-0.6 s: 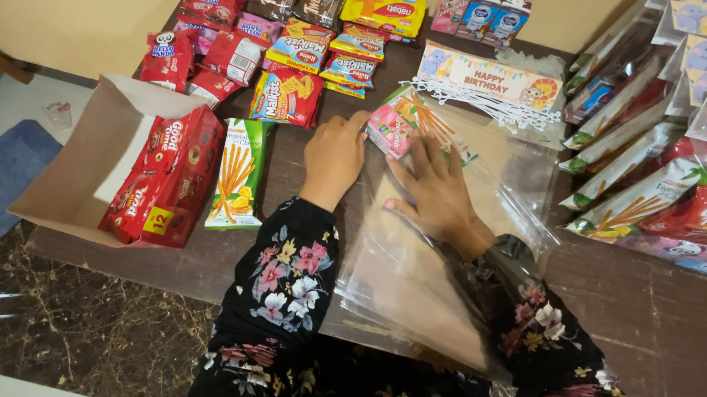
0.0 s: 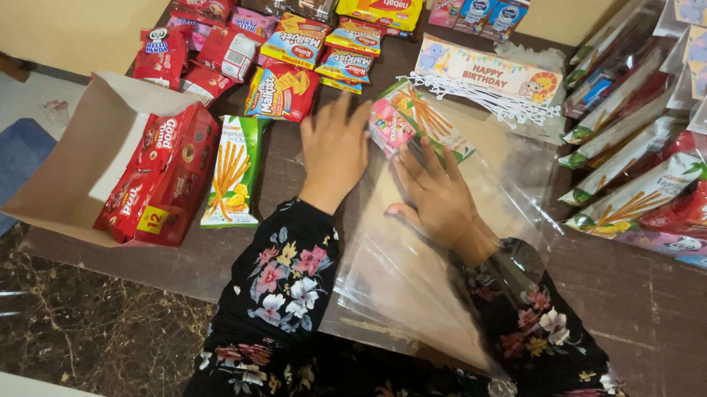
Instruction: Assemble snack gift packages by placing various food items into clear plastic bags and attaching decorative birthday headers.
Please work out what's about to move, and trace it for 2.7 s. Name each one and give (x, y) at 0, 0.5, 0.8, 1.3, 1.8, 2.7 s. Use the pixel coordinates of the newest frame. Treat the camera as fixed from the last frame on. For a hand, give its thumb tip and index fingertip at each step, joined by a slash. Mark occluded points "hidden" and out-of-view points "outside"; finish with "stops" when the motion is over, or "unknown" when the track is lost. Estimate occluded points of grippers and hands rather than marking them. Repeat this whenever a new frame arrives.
left hand: (367, 137)/(375, 110) (406, 157)/(405, 132) (407, 158)/(405, 129) (408, 160)/(405, 128) (405, 155)/(403, 121) (357, 135)/(363, 121)
right hand: (386, 208)/(394, 159) (390, 211)/(398, 160) (397, 207)/(409, 160) (389, 209)/(397, 169) (388, 207)/(395, 162) (384, 199)/(382, 153)

